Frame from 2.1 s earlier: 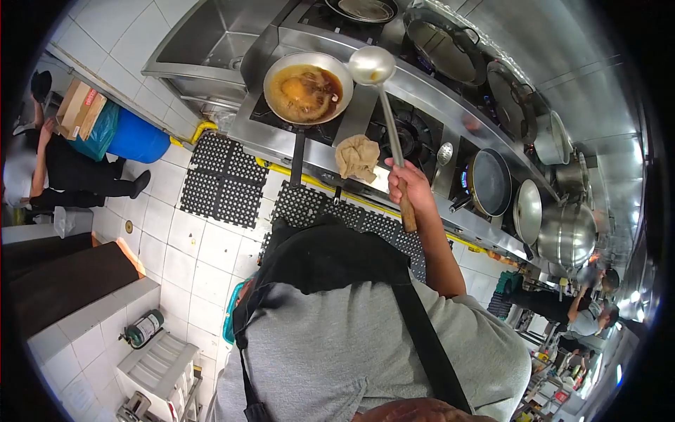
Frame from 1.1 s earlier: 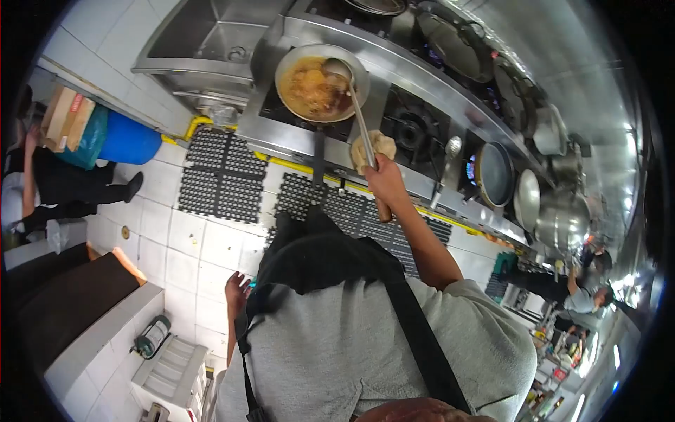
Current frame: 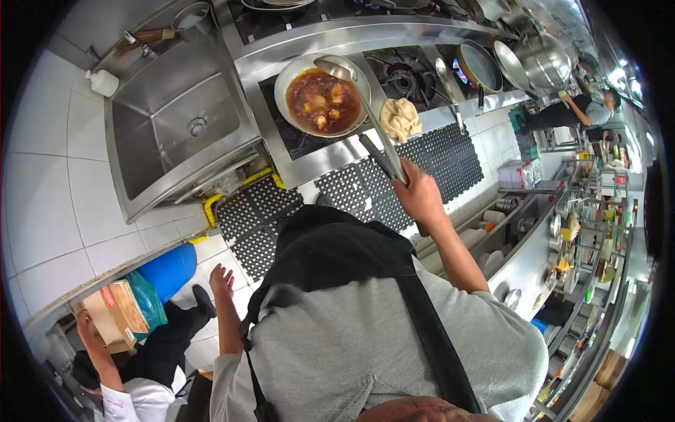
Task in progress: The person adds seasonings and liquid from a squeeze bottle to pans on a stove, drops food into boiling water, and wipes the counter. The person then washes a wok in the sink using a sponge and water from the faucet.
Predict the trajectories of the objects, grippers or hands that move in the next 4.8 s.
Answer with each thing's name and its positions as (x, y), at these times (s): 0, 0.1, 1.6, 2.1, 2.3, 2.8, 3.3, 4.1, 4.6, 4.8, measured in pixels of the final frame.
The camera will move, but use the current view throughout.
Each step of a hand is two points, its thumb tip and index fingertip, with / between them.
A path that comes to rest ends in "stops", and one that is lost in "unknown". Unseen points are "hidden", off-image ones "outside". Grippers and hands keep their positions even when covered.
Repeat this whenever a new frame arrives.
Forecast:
steel ladle with wooden handle: (380, 131) (378, 128) (148, 59) (111, 61) (113, 64) (112, 74) (112, 77) (159, 90) (283, 126) (301, 131)
left hand: (218, 266)/(219, 263) (219, 267)/(220, 263) (147, 56)/(148, 54) (132, 58)/(135, 57) (123, 52)/(126, 52) (122, 54)/(126, 51) (124, 81)/(129, 80) (203, 65)/(212, 63) (188, 85)/(198, 81) (172, 95)/(181, 91)
right hand: (398, 181)/(401, 166) (397, 180)/(401, 164) (138, 89)/(149, 89) (110, 70)/(110, 78) (111, 72)/(111, 80) (112, 79)/(111, 88) (111, 85)/(111, 94) (156, 128)/(155, 130) (269, 159)/(273, 157) (274, 176)/(297, 165)

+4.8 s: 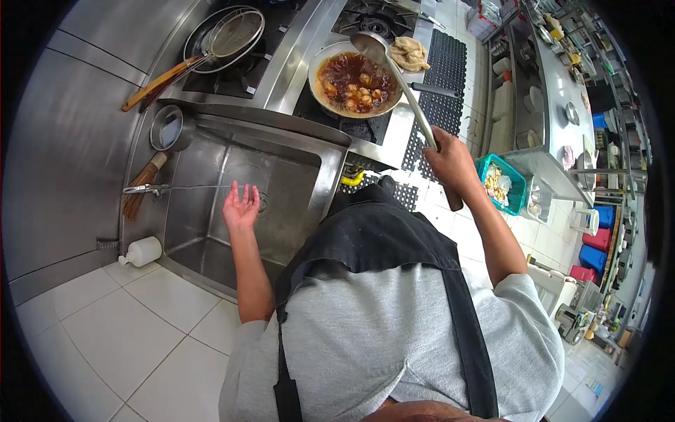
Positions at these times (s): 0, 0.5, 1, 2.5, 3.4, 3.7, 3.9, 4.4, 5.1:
steel ladle with wooden handle: (415, 107) (294, 148) (204, 213) (194, 208) (316, 158) (421, 116) (426, 114) (378, 103) (191, 223)
left hand: (232, 191)/(235, 182) (177, 198)/(178, 192) (157, 184)/(155, 180) (149, 195)/(153, 189) (222, 124)/(229, 111) (305, 70)/(318, 63) (310, 65)/(321, 63) (179, 180)/(181, 177) (156, 183)/(151, 179)
right hand: (431, 151)/(432, 132) (337, 187)/(328, 174) (213, 216)/(217, 225) (206, 209)/(207, 220) (376, 172)/(349, 185) (470, 143)/(439, 146) (446, 136)/(433, 139) (415, 164)/(411, 132) (200, 225)/(204, 229)

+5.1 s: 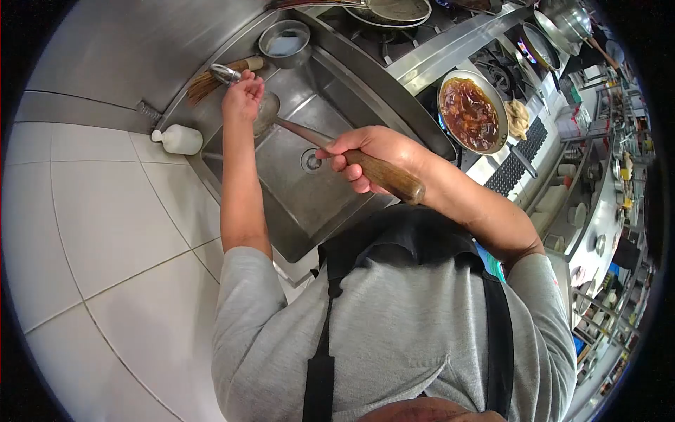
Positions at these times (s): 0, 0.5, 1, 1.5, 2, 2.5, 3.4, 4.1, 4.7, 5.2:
steel ladle with wooden handle: (322, 140) (322, 124) (327, 122) (337, 127) (417, 147) (541, 182) (522, 146) (331, 138) (320, 134) (330, 134)
left hand: (250, 80)/(247, 73) (253, 79)/(254, 71) (255, 80)/(259, 71) (233, 92)/(238, 87) (311, 106)/(319, 97) (397, 89)/(409, 83) (266, 97)/(266, 94) (255, 83)/(252, 76) stops
right hand: (332, 148)/(334, 155) (329, 127)/(322, 140) (336, 128)/(326, 139) (354, 136)/(342, 147) (449, 170)/(423, 175) (567, 224)/(543, 217) (522, 219)/(535, 187) (331, 142)/(329, 151) (335, 140)/(324, 149) (344, 140)/(331, 149)

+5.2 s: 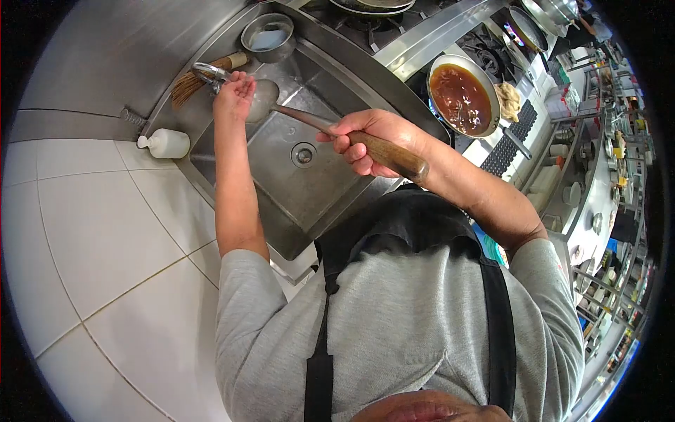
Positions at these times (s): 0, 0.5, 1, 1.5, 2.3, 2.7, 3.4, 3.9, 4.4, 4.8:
steel ladle with wooden handle: (322, 124) (393, 132) (523, 168) (525, 158) (506, 138) (517, 157) (554, 255) (596, 223) (593, 185) (594, 168)
left hand: (241, 82)/(238, 73) (257, 114)/(264, 113) (363, 87)/(375, 81) (317, 108)/(324, 103) (225, 99)/(216, 85) (296, 138)/(294, 131) (543, 224)/(541, 221) (577, 200)/(573, 197) (552, 165)/(547, 165) (570, 129)/(562, 125)
right hand: (337, 129)/(323, 140) (417, 148)/(397, 155) (547, 200)/(524, 195) (532, 179)/(520, 174) (510, 202)/(519, 179) (520, 210)/(527, 192) (545, 289)/(549, 285) (583, 258)/(586, 256) (590, 204)/(590, 204) (593, 171)/(594, 174)

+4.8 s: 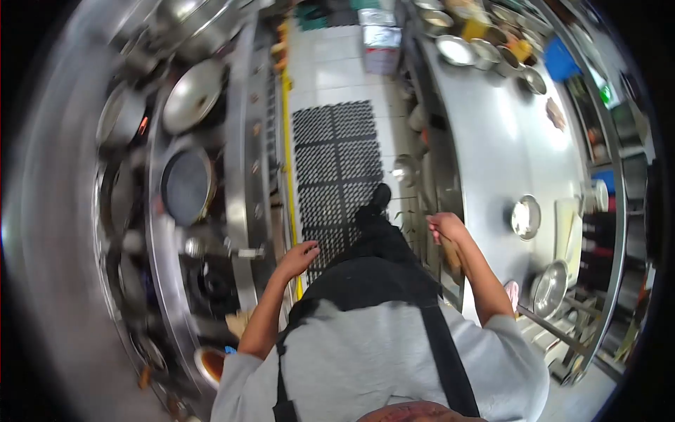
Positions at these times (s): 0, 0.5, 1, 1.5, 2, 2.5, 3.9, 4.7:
steel ladle with wooden handle: (427, 209) (445, 118) (428, 63) (408, 32) (398, 18) outside outside outside
left hand: (318, 251)/(314, 244) (356, 70)/(367, 80) outside outside outside outside outside outside
right hand: (430, 217)/(433, 225) (446, 128)/(446, 134) (425, 71)/(426, 75) (395, 34)/(394, 37) (380, 17)/(379, 21) outside outside outside

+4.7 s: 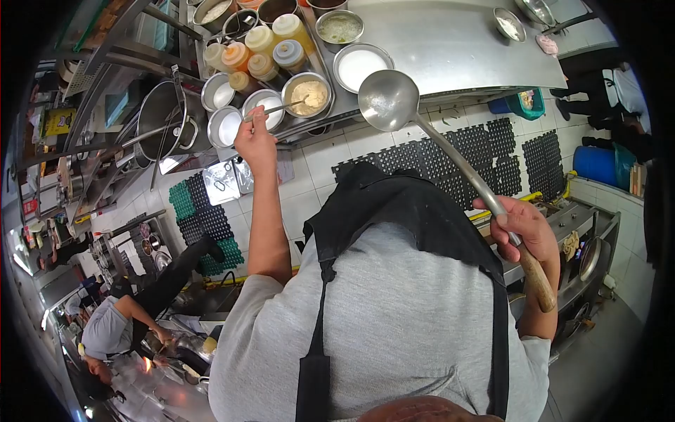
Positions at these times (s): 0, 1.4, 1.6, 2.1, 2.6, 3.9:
steel ladle with wooden handle: (462, 165) (467, 163) (486, 178) (548, 200) (580, 262) (592, 266)
dark sauce squeeze bottle with grey cap: (292, 58) (294, 53) (296, 55) (404, 27) (467, 57) (593, 133)
left hand: (262, 112)/(264, 108) (307, 65)/(277, 40) (313, 69)/(287, 41) (427, 39)/outside (486, 65)/(475, 36) (597, 152)/(599, 141)
right hand: (501, 215)/(479, 205) (497, 215)/(475, 204) (504, 232)/(486, 217) (548, 239)/(536, 223) (573, 281)/(569, 268) (591, 261)/(588, 265)

